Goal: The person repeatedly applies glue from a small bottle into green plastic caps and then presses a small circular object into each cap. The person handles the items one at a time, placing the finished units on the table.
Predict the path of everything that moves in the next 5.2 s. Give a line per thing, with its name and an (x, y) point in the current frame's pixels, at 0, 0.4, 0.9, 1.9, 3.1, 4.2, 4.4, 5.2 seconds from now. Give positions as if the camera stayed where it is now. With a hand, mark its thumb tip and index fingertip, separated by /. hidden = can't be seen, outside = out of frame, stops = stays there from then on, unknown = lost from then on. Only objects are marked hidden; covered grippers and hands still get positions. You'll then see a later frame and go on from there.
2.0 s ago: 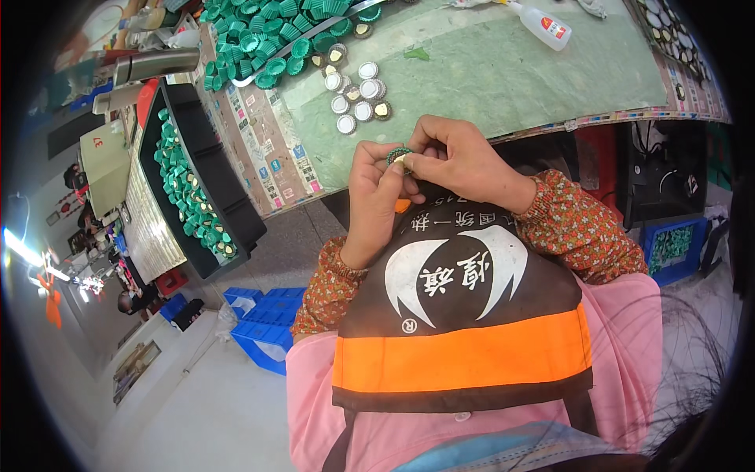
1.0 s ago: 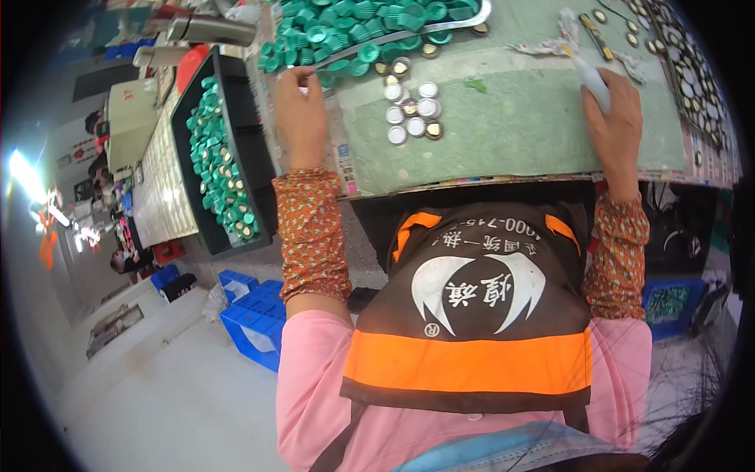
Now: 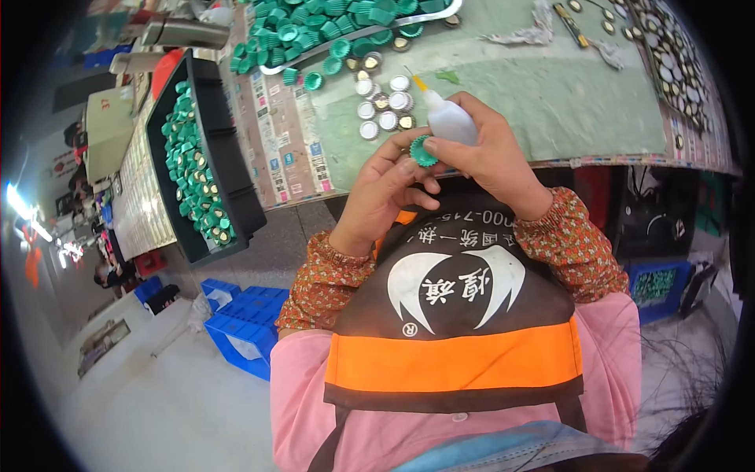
small white glue bottle: (448, 119) (474, 139) (474, 192) (503, 153) (462, 189) (565, 60) (569, 71) (569, 71)
green fluted plastic cap: (423, 150) (406, 151) (411, 159) (404, 162) (401, 165) (379, 143) (372, 139) (391, 148)
round brown and white insert: (400, 84) (400, 84) (400, 84) (400, 84) (400, 84) (400, 84) (400, 84) (472, 114)
left hand: (411, 157)/(425, 132) (388, 154)/(412, 131) (395, 165)/(414, 135) (383, 162)/(405, 156) (401, 178)/(391, 151) (373, 159)/(366, 128) (368, 156)/(361, 125) (380, 159)/(388, 129)
right hand: (430, 142)/(439, 123) (466, 159)/(468, 126) (460, 199)/(461, 172) (488, 156)/(497, 143) (449, 195)/(458, 173) (565, 59)/(574, 41) (492, 75)/(484, 58) (485, 111)/(480, 102)

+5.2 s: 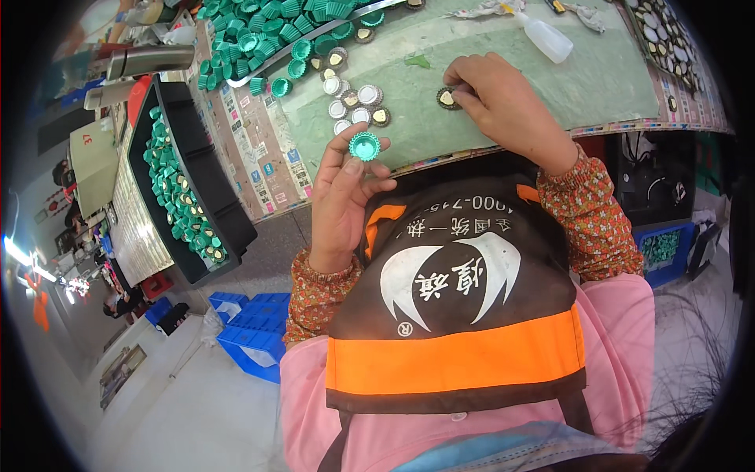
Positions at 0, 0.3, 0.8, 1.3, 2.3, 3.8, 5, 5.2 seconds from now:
small white glue bottle: (546, 39) (546, 39) (546, 39) (546, 39) (546, 39) (544, 36) (430, 131) (427, 138)
green fluted plastic cap: (365, 146) (373, 147) (378, 154) (385, 153) (396, 166) hidden hidden hidden
green fluted plastic cap: (281, 87) (281, 87) (281, 87) (281, 87) (281, 87) (281, 87) (411, 154) (411, 158)
round brown and white insert: (448, 98) (450, 97) (453, 101) (421, 146) (401, 167) hidden hidden hidden
left hand: (356, 159)/(362, 126) (360, 157)/(373, 129) (362, 160)/(380, 136) (369, 162)/(388, 134) (393, 172)/(404, 144) (250, 113)/(246, 102) (402, 159)/(407, 131) (402, 161)/(412, 133)
right hand: (462, 93)/(456, 84) (476, 94)/(456, 83) (468, 112)/(463, 89) (438, 157)/(429, 131) (418, 184)/(409, 160) (545, 44)/(549, 15) (427, 147)/(426, 119) (423, 151)/(423, 120)

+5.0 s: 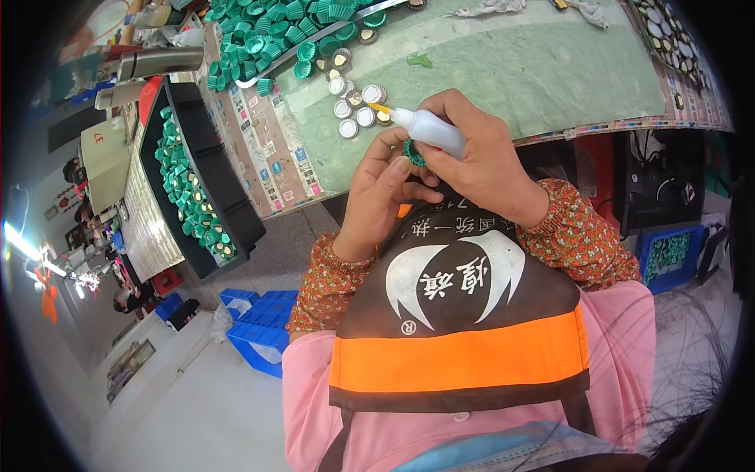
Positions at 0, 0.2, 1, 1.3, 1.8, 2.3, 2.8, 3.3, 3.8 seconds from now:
small white glue bottle: (432, 130) (429, 136) (470, 180) (465, 183) (461, 182) (516, 89) (552, 44) (548, 34) (548, 34)
green fluted plastic cap: (414, 152) (414, 157) (394, 149) (399, 153) (401, 154) (387, 152) (368, 141) (338, 133) (341, 140)
round brown and white insert: (372, 94) (372, 94) (372, 94) (372, 94) (372, 94) (372, 94) (372, 94) (372, 94) (390, 90)
left hand: (404, 157)/(411, 130) (404, 159)/(415, 131) (377, 156)/(396, 123) (382, 159)/(400, 126) (386, 159)/(406, 135) (367, 156)/(388, 139) (375, 154)/(358, 124) (337, 146)/(333, 115) (334, 153)/(333, 122)
right hand: (428, 146)/(427, 118) (425, 149)/(424, 118) (458, 191)/(455, 162) (450, 189)/(455, 168) (449, 187)/(452, 169) (509, 91)/(512, 67) (544, 45)/(547, 29) (433, 75)/(422, 53) (403, 89)/(396, 81)

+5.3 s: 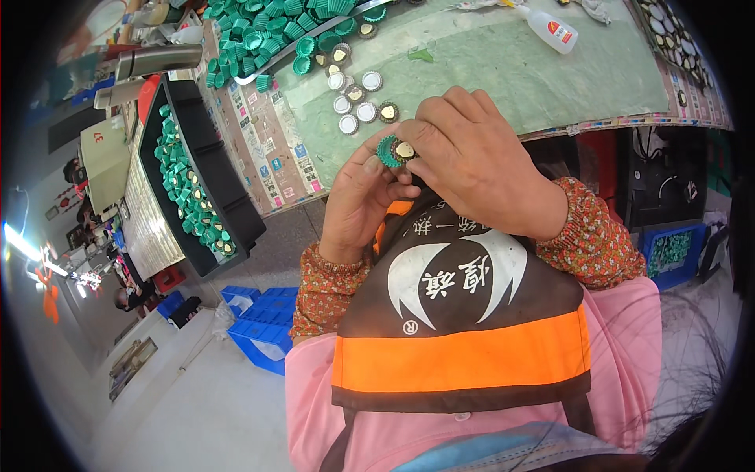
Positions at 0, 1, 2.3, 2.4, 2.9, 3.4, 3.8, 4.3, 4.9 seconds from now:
small white glue bottle: (551, 31) (551, 31) (551, 31) (551, 29) (555, 29) (437, 91) (439, 106) (475, 173) (466, 190)
green fluted plastic cap: (390, 151) (400, 163) (258, 165) (197, 192) hidden hidden hidden hidden hidden
green fluted plastic cap: (302, 65) (302, 65) (302, 65) (302, 65) (298, 67) (411, 125) (409, 136) (392, 147) (401, 155)
round brown and white insert: (405, 150) (404, 162) (257, 166) hidden hidden hidden hidden hidden hidden
left hand: (374, 156)/(395, 126) (388, 157)/(408, 134) (247, 179)/(256, 160) (197, 202)/(201, 173) (306, 80)/(298, 71) (399, 144)/(403, 133) (404, 149)/(401, 119) (389, 161)/(384, 126) (403, 172)/(389, 136)
right hand: (424, 167)/(416, 137) (421, 174)/(410, 145) (528, 47)/(534, 23) (551, 40)/(556, 8) (552, 31)/(557, 10) (414, 112)/(419, 89) (420, 125)/(425, 104) (454, 188)/(456, 145) (448, 196)/(451, 168)

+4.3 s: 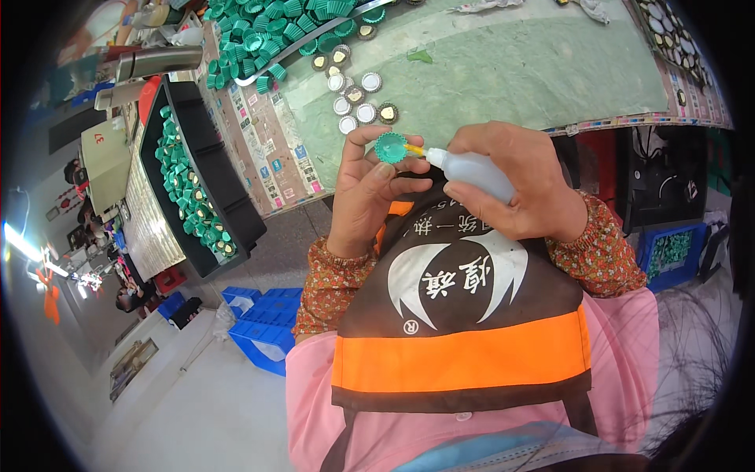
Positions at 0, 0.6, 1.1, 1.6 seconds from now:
small white glue bottle: (474, 173) (465, 191) (480, 156) (543, 55)
green fluted plastic cap: (392, 147) (400, 156) (397, 154) (376, 148)
left hand: (389, 162)/(383, 127) (403, 173)/(389, 137) (389, 165)/(393, 144) (387, 166)/(365, 137)
right hand: (454, 189)/(456, 146) (447, 197)/(451, 169) (460, 165)/(466, 139) (532, 58)/(534, 37)

